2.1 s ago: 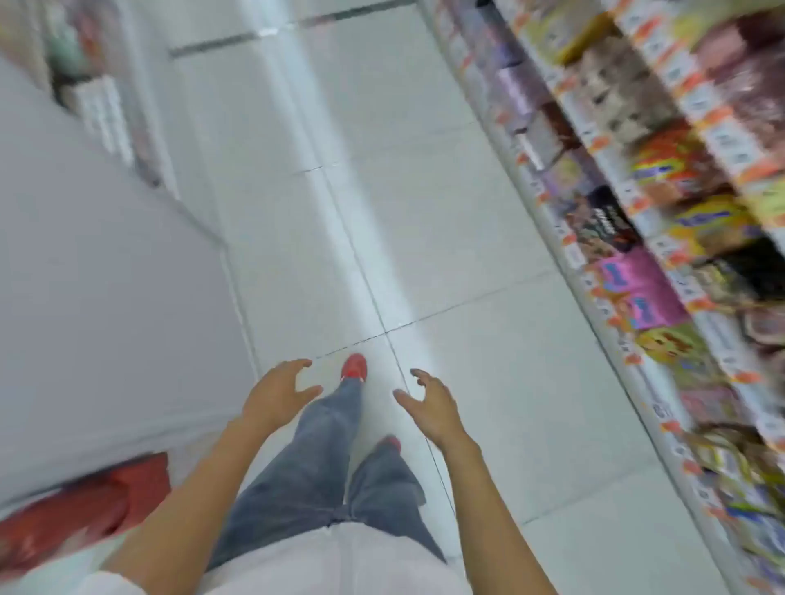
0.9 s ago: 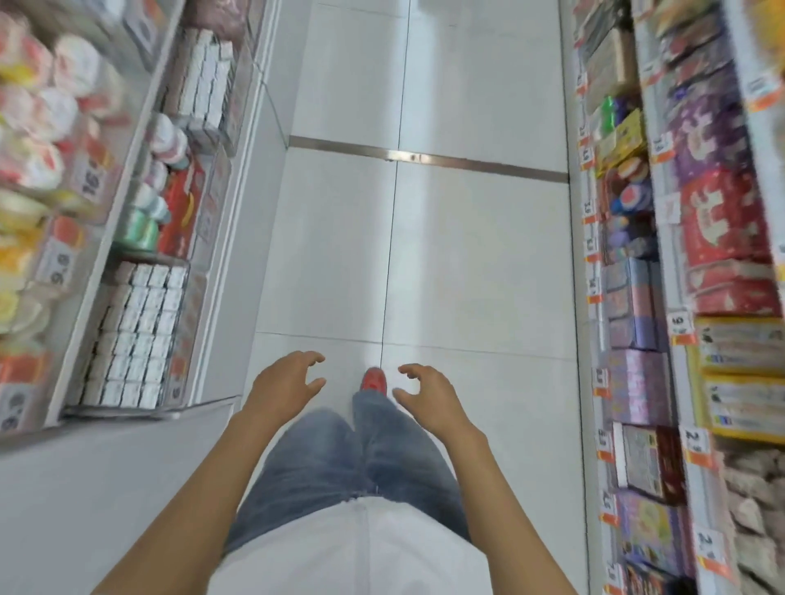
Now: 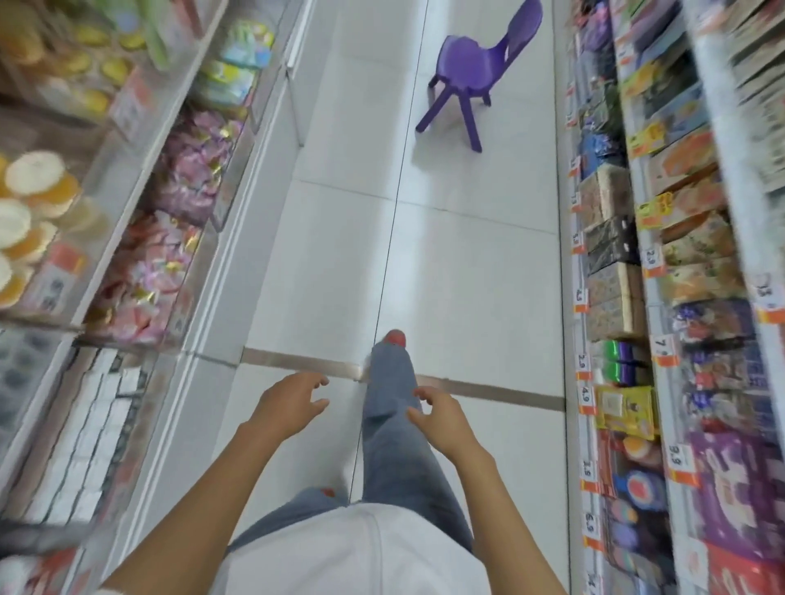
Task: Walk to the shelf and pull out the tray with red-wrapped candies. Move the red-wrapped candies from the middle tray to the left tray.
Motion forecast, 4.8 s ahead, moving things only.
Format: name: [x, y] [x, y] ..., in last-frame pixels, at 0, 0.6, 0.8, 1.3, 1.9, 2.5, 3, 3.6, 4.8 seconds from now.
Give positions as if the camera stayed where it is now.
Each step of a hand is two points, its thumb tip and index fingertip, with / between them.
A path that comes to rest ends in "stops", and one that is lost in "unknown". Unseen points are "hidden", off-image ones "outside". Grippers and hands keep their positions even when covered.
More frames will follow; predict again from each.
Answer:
left hand: [327, 397]/[325, 379] [374, 111]/[369, 111] [370, 34]/[366, 36] outside outside outside outside outside outside
right hand: [406, 412]/[409, 393] [430, 119]/[427, 123] [426, 45]/[424, 49] outside outside outside outside outside outside

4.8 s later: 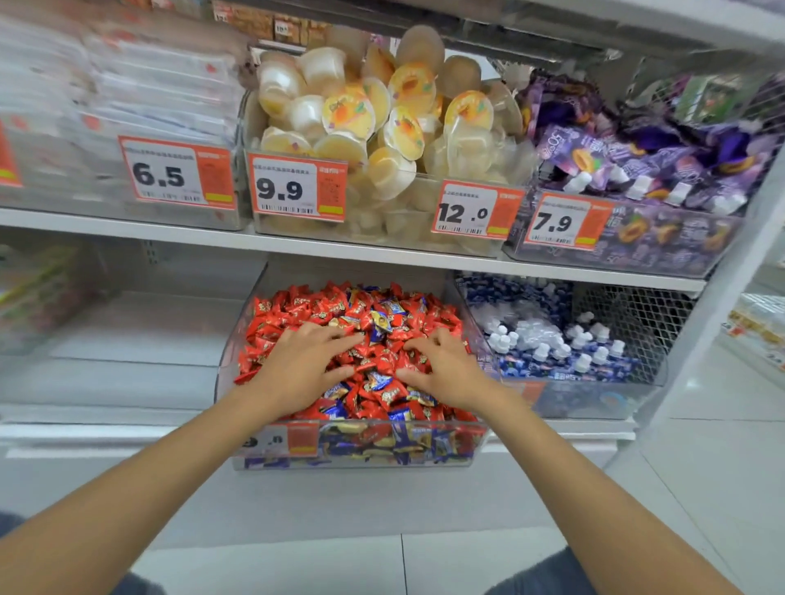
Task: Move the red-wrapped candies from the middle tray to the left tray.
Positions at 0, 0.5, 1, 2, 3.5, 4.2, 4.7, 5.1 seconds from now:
handful of red-wrapped candies: hidden hidden hidden hidden [317, 338] [104, 309] [154, 317] [80, 348]
handful of red-wrapped candies: hidden hidden hidden hidden [415, 336] [183, 293] [183, 337] [183, 337]
left hand: [357, 365]/[365, 329] [342, 334]/[355, 310] [364, 370]/[349, 351] [334, 341]/[327, 325] [337, 356]/[335, 334] [99, 323]/[86, 308] [150, 327]/[143, 306] [340, 345]/[340, 313]
right hand: [397, 370]/[405, 343] [444, 336]/[415, 330] [401, 349]/[410, 352] [425, 352]/[414, 335] [397, 346]/[394, 328] [163, 306]/[159, 300] [224, 298]/[226, 287] [402, 344]/[391, 336]

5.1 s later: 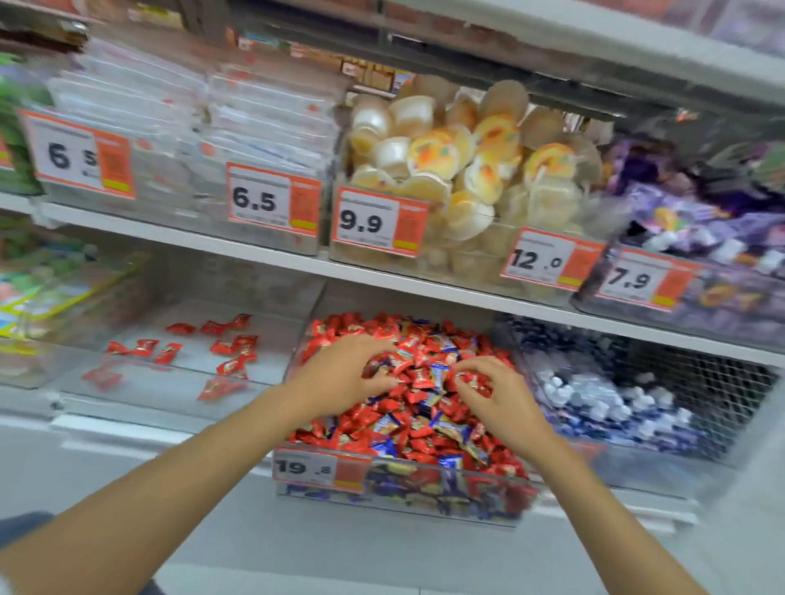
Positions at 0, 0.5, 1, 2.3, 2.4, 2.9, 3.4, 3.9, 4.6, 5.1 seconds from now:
handful of red-wrapped candies: hidden hidden hidden [387, 342] [386, 345] [384, 354] [381, 363] [277, 312] [221, 344] hidden
handful of red-wrapped candies: hidden hidden [474, 370] [497, 365] [490, 372] [471, 377] [478, 365] [368, 330] [250, 361] hidden
left hand: [398, 380]/[399, 346] [391, 351]/[391, 335] [407, 417]/[414, 365] [407, 362]/[397, 365] [400, 362]/[407, 359] [403, 411]/[417, 375] [404, 375]/[404, 350] [285, 328]/[284, 317] [235, 343]/[239, 325] [397, 387]/[399, 342]
right hand: [458, 386]/[448, 376] [407, 392]/[405, 363] [467, 368]/[450, 347] [486, 368]/[480, 364] [479, 374]/[468, 360] [455, 385]/[458, 382] [457, 369]/[461, 368] [339, 341]/[344, 338] [309, 325]/[311, 311] [453, 385]/[459, 355]

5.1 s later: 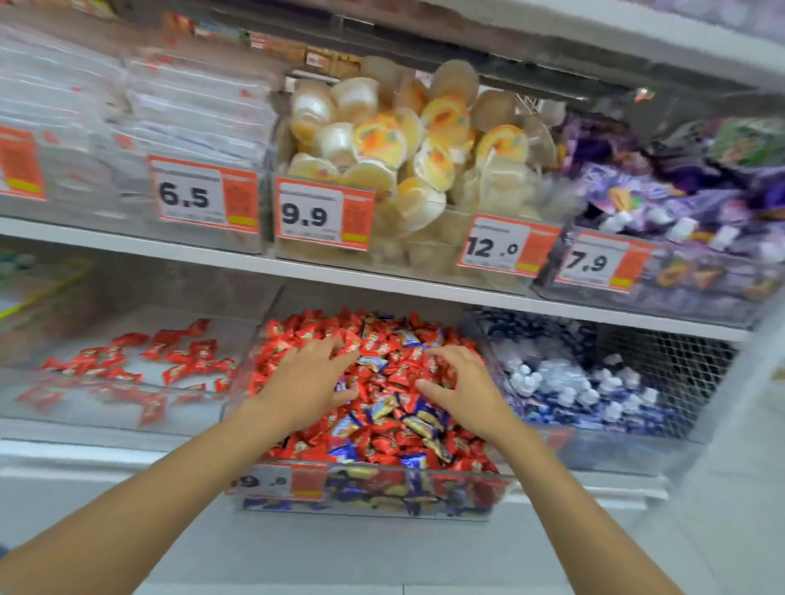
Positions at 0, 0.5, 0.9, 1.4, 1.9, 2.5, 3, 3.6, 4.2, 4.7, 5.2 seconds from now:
handful of red-wrapped candies: hidden [337, 359] [337, 359] [336, 358] [343, 360] [175, 319] [123, 340] hidden hidden hidden hidden
handful of red-wrapped candies: hidden [424, 371] [441, 354] [407, 379] [432, 363] [285, 335] [178, 345] hidden hidden hidden hidden
handful of red-wrapped candies: hidden hidden hidden hidden hidden hidden hidden hidden [326, 364] [357, 373] [349, 365]
handful of red-wrapped candies: hidden hidden hidden hidden hidden hidden hidden hidden [412, 375] [428, 366] [404, 387]
left hand: [358, 387]/[360, 340] [355, 369]/[359, 355] [358, 377]/[357, 329] [353, 365]/[350, 338] [358, 370]/[350, 355] [194, 330]/[179, 321] [140, 356]/[131, 314] [347, 407]/[346, 360] [345, 383]/[341, 371] [370, 389]/[381, 343] [360, 375]/[376, 356]
right hand: [417, 381]/[423, 349] [401, 382]/[412, 373] [428, 356]/[421, 351] [378, 398]/[395, 379] [412, 371]/[412, 348] [264, 357]/[258, 330] [179, 345]/[185, 310] [418, 378]/[410, 370] [387, 406]/[395, 358] [409, 382]/[424, 364] [390, 403]/[386, 370]

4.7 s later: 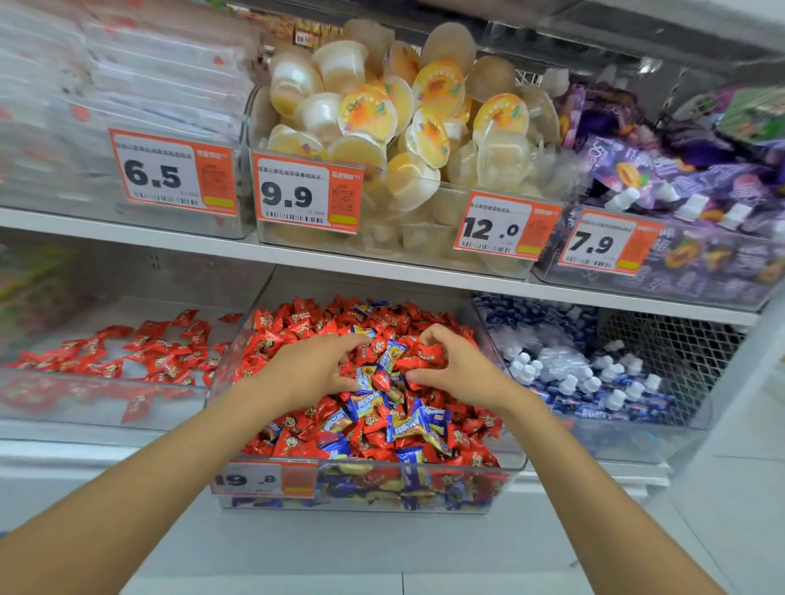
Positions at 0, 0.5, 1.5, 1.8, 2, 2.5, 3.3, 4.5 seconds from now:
handful of red-wrapped candies: [350, 364] [341, 356] [340, 360] [334, 358] [330, 358] [308, 365] [333, 334] [74, 307]
handful of red-wrapped candies: [423, 356] [399, 378] [408, 370] [404, 374] [432, 349] [401, 377] [427, 352] [165, 301]
left hand: [363, 381]/[374, 332] [352, 366]/[369, 346] [358, 378]/[348, 366] [353, 368]/[356, 352] [357, 380]/[337, 371] [336, 393]/[325, 373] [353, 336]/[353, 324] [94, 317]/[56, 325]
right hand: [404, 373]/[419, 354] [384, 395]/[380, 361] [389, 379]/[382, 354] [379, 388]/[384, 380] [413, 359]/[414, 354] [380, 389]/[382, 379] [407, 362]/[406, 351] [151, 319]/[143, 305]

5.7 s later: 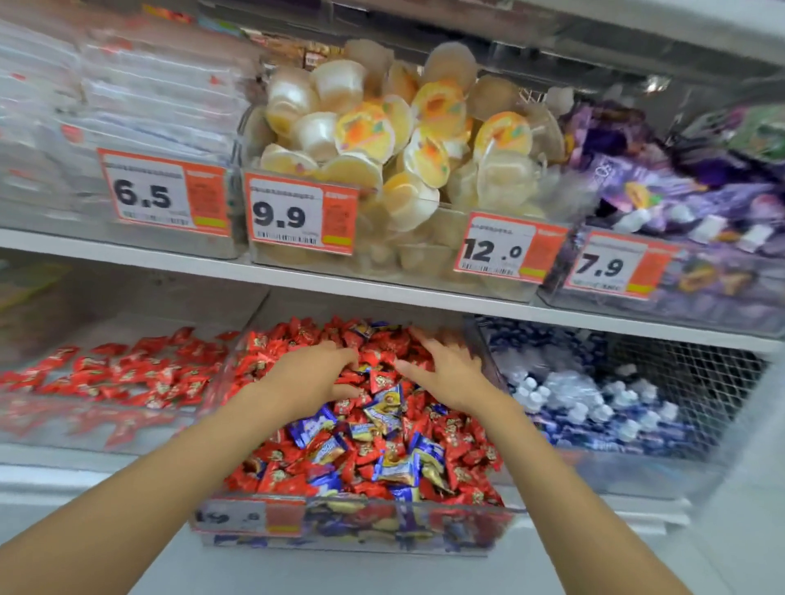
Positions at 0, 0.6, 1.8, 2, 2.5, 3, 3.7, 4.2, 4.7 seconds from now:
handful of red-wrapped candies: hidden [423, 371] [429, 383] [446, 368] [400, 369] [410, 368] [413, 370] [174, 330] [179, 348]
left hand: [360, 391]/[354, 362] [340, 381]/[351, 368] [364, 382]/[373, 373] [376, 415]/[383, 382] [339, 385]/[349, 361] [351, 401]/[350, 369] [325, 382]/[330, 343] [92, 360]/[92, 330] [107, 375]/[112, 337]
right hand: [395, 363]/[409, 325] [400, 383]/[406, 369] [412, 393]/[405, 378] [427, 374]/[419, 363] [379, 381]/[391, 350] [393, 380]/[394, 354] [387, 379]/[392, 382] [153, 351]/[157, 342] [178, 343]/[187, 319]

